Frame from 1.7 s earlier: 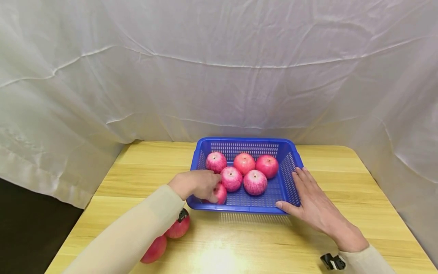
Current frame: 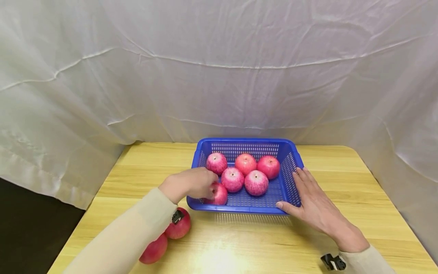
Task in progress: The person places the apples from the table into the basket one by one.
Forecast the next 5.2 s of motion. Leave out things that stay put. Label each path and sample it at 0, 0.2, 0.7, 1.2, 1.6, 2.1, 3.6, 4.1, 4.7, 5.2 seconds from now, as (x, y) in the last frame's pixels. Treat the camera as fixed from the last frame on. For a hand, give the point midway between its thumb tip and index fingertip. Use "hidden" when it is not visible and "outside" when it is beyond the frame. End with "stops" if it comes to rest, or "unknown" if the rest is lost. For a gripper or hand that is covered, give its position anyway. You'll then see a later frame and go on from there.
red apple: (177, 224) (177, 224) (177, 224) (177, 224) (177, 224) (177, 224) (163, 203) (187, 185) (230, 185) (239, 190)
left hand: (213, 192) (214, 190) (195, 180) (174, 190) (163, 203) (170, 213) (169, 203) (192, 185) (235, 184) (244, 192)

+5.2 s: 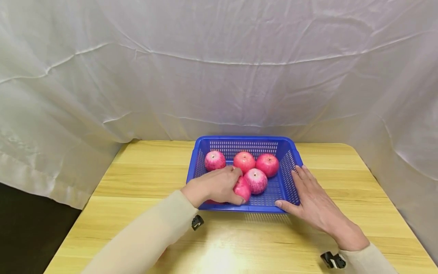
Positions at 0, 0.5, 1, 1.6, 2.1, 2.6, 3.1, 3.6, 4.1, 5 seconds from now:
red apple: (238, 190) (242, 191) (243, 193) (245, 194) (246, 194) hidden hidden hidden (244, 195) (244, 195)
pale streaked pink apple: (255, 181) (255, 181) (255, 181) (265, 187) (266, 186) (267, 185) (264, 183) (262, 180) stops
left hand: (243, 191) (248, 191) (249, 195) (250, 196) (252, 193) (274, 193) (272, 191) (266, 192) (260, 189) (214, 178)

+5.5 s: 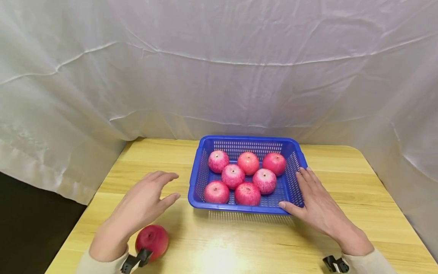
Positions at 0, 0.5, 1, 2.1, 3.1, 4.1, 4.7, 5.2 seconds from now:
dark red apple: (152, 243) (152, 243) (154, 240) (160, 217) (227, 174) (281, 187) (286, 196) (285, 196)
left hand: (180, 185) (162, 219) (162, 239) (164, 214) (229, 174) (284, 188) (290, 194) (289, 194)

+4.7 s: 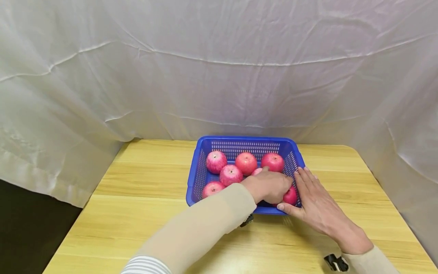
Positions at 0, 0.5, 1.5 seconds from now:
left hand: (288, 194) (288, 194) (243, 179)

